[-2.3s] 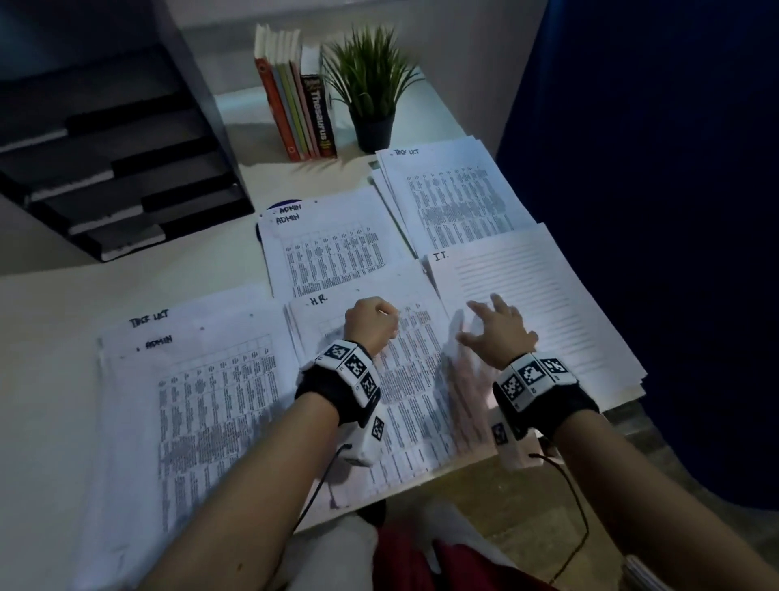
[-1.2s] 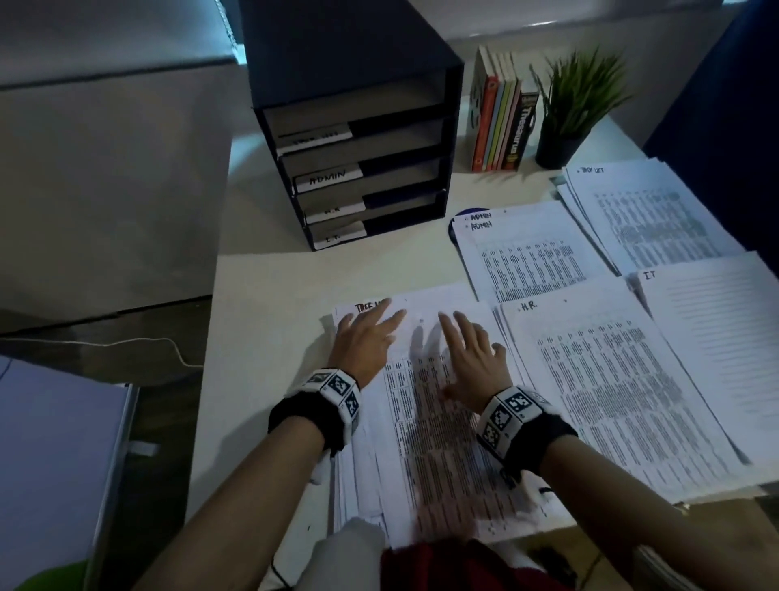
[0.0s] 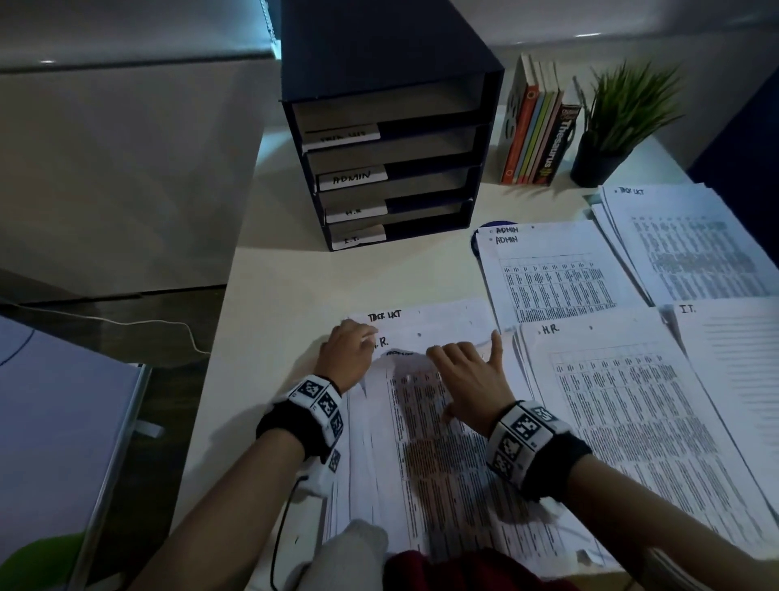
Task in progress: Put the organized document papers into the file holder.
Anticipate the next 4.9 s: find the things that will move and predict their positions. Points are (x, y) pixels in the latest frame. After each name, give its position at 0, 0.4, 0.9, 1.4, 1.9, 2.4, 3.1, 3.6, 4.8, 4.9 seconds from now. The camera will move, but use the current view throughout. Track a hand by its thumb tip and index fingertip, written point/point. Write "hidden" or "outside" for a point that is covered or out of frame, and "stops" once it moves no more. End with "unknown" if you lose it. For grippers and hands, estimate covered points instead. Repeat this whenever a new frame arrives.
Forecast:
printed sheets marked TASK LIST: (420, 313) (420, 313) (420, 313) (420, 313) (420, 313) (409, 318) (387, 315) (385, 318) (398, 321) (399, 320)
printed sheets marked H.R.: (414, 338) (408, 336) (400, 333) (392, 331) (392, 339) (392, 347) hidden hidden hidden hidden
left hand: (369, 336)/(374, 328) (387, 364)/(391, 369) (366, 319)/(364, 295) (360, 332)/(373, 335) (360, 319)/(359, 304) (354, 330)/(356, 302) (339, 323)/(346, 305) (352, 319)/(367, 341) (390, 340)/(392, 326) (390, 340)/(392, 325)
right hand: (437, 411)/(429, 352) (384, 374)/(404, 350) (407, 336)/(417, 335) (405, 365)/(400, 346) (410, 399)/(404, 382) (394, 387)/(399, 374) (390, 341)/(384, 335) (402, 323)/(392, 301) (381, 319)/(400, 334) (382, 322)/(400, 333)

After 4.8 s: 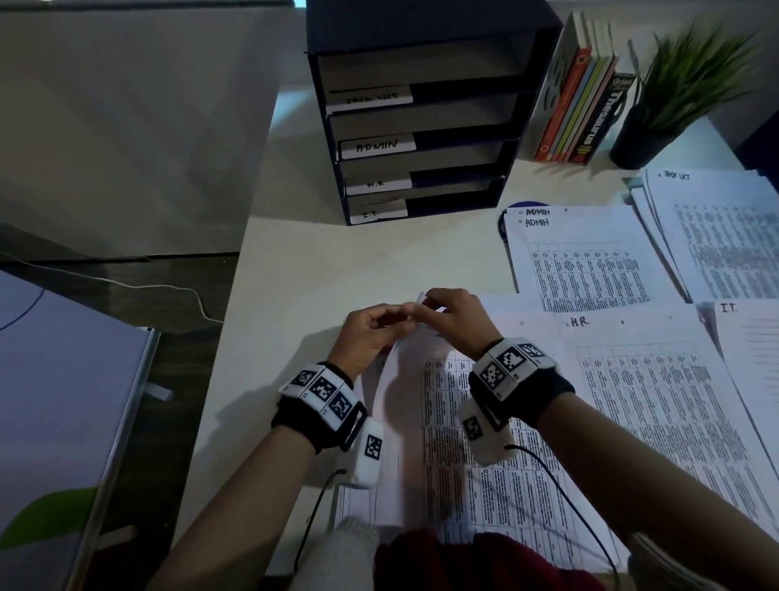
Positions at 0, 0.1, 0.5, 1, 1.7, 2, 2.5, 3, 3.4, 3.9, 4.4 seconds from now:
printed sheets marked TASK LIST: (420, 305) (421, 305) (409, 307) (415, 304) (425, 304) (438, 311) (416, 155) (453, 274) (467, 252) (679, 206) (750, 138)
printed sheets marked H.R.: hidden hidden hidden hidden (428, 323) (413, 336) (387, 357) stops
printed sheets marked ADMIN: (469, 439) (470, 439) (470, 439) (473, 440) (474, 447) (484, 455) (468, 469) stops
left hand: (411, 325)/(413, 309) (411, 324)/(413, 309) (383, 317)/(389, 313) (392, 298)/(392, 303) (401, 331)/(398, 315) (402, 334)/(403, 328) (319, 112)/(318, 100) (403, 224)/(391, 190) (388, 237)/(388, 228) (599, 258)/(586, 242) (668, 191)/(661, 171)
right hand: (403, 302)/(423, 320) (404, 305)/(423, 319) (429, 316)/(437, 333) (427, 309)/(431, 286) (443, 352)/(436, 336) (448, 345)/(435, 331) (430, 329)/(434, 282) (536, 273)/(554, 237) (544, 293)/(564, 269) (767, 294)/(763, 292) (740, 337)/(719, 293)

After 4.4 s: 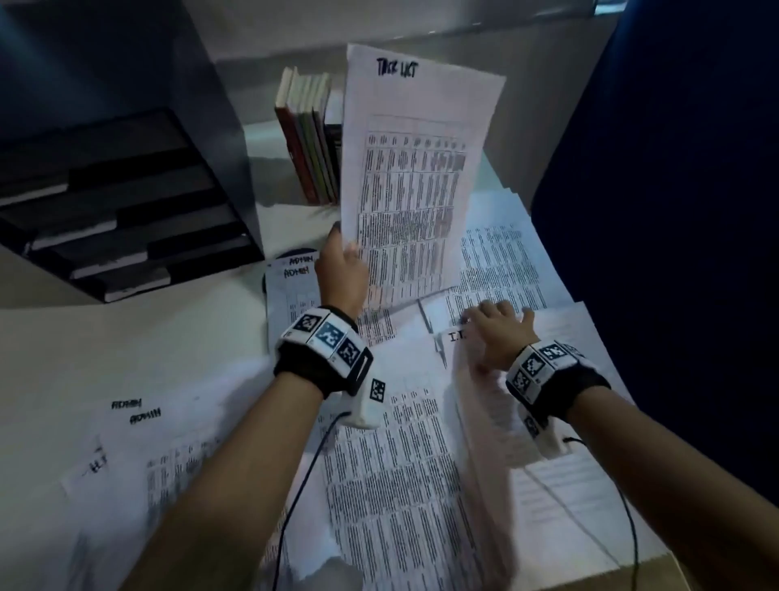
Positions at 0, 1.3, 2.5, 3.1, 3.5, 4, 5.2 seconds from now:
printed sheets marked TASK LIST: (408, 183) (477, 270) stops
printed sheets marked H.R.: (91, 469) (91, 469) (128, 419) (113, 436) (107, 426) (95, 432) (64, 419)
printed sheets marked ADMIN: (170, 487) (170, 487) (190, 542) (163, 560) (135, 558) (138, 556) (59, 582)
left hand: (349, 241)/(350, 220) (263, 331)/(278, 329) (126, 448)/(144, 445) (85, 412)/(99, 431) (88, 430)/(94, 394) (69, 415)/(86, 411) (38, 438)/(118, 429)
right hand: (477, 359)/(463, 316) (343, 357)/(348, 327) (197, 494)/(163, 401) (129, 508)/(144, 474) (125, 442)/(123, 425) (143, 476)/(124, 460) (89, 417)/(117, 367)

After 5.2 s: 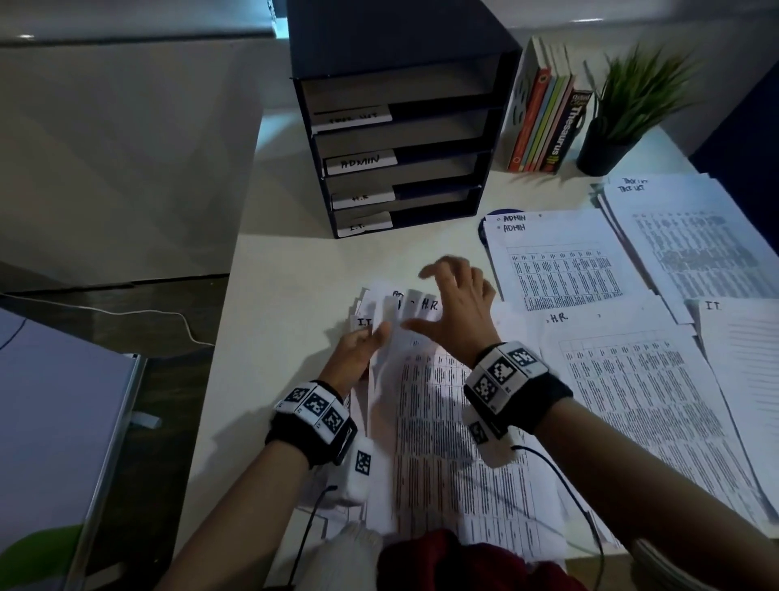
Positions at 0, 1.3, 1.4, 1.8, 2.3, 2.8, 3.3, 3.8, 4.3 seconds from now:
printed sheets marked H.R.: (416, 311) (603, 301) (625, 322) (621, 389) (629, 416) (635, 417) stops
sheet marked I.T.: (364, 323) (364, 323) (364, 323) (364, 323) (364, 323) (372, 324) (379, 325) (389, 331) (395, 341)
printed sheets marked ADMIN: (456, 439) (499, 420) (499, 420) (499, 420) (499, 420) (499, 420) (457, 442) (450, 431) (446, 435)
left hand: (398, 324)/(404, 339) (527, 218)/(518, 244) (530, 240)/(523, 264) (512, 322)/(507, 323) (527, 353)/(518, 334) (398, 331)/(362, 316) (371, 349)/(389, 341) (361, 342)/(362, 313) (378, 348)/(389, 349)
right hand: (400, 320)/(417, 281) (678, 245)/(667, 254) (751, 247)/(681, 271) (700, 367)/(699, 364) (660, 391)/(653, 363) (471, 374)/(462, 351) (446, 372)/(437, 341) (405, 324)/(410, 368) (416, 336)/(408, 328)

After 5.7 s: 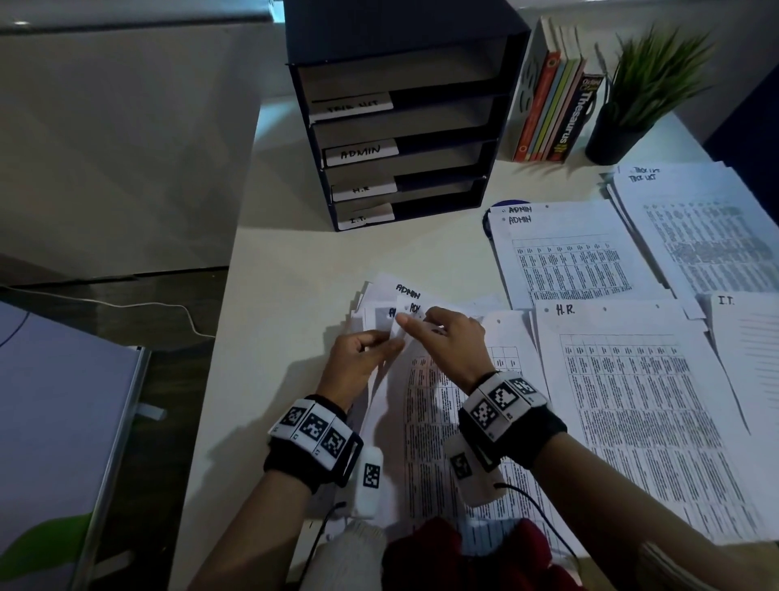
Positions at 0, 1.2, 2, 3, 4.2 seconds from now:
sheet marked I.T.: (396, 331) (399, 323) (394, 319) (464, 111) outside
left hand: (402, 338)/(404, 334) (406, 342)/(405, 331) (385, 325)/(396, 327) (369, 118)/(370, 90) (736, 427)/(721, 360)
right hand: (395, 313)/(430, 344) (406, 327)/(417, 330) (458, 335)/(448, 329) (545, 240)/(543, 218) outside

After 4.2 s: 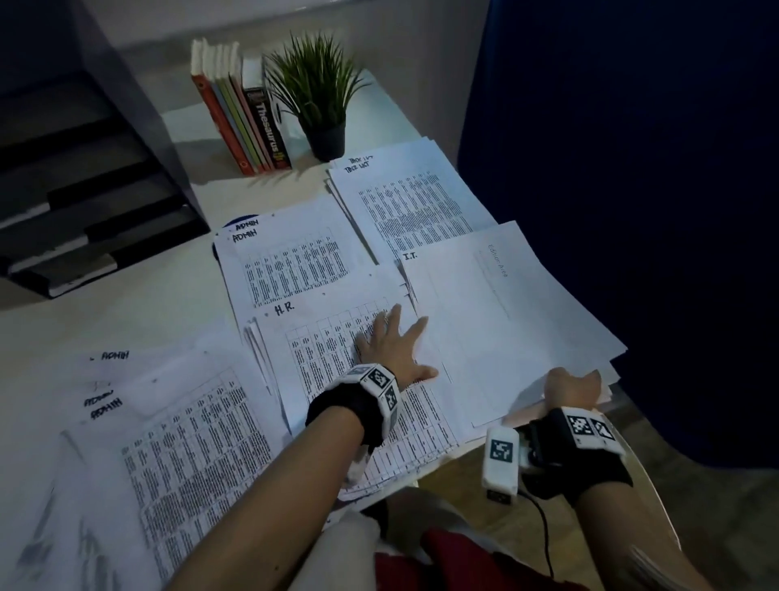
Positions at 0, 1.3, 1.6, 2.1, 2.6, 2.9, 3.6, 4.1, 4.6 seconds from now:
sheet marked I.T.: (505, 317) (431, 328) stops
printed sheets marked ADMIN: (189, 469) (189, 469) (172, 491) (180, 489) (171, 496) (164, 497) (174, 489) (167, 492) (177, 490)
left hand: (433, 370)/(422, 315) (92, 408)/(97, 393) (92, 413)/(110, 442) (109, 400)/(92, 375) (88, 402)/(102, 373) (72, 404)/(82, 412) (101, 393)/(93, 369) (71, 396)/(91, 412) (86, 395)/(88, 377)
right hand: (561, 376)/(581, 372) (193, 435)/(180, 391) (215, 466)/(159, 389) (181, 455)/(156, 425) (186, 451)/(136, 392) (195, 443)/(149, 405) (176, 448)/(130, 419) (182, 432)/(126, 379) (179, 464)/(133, 421)

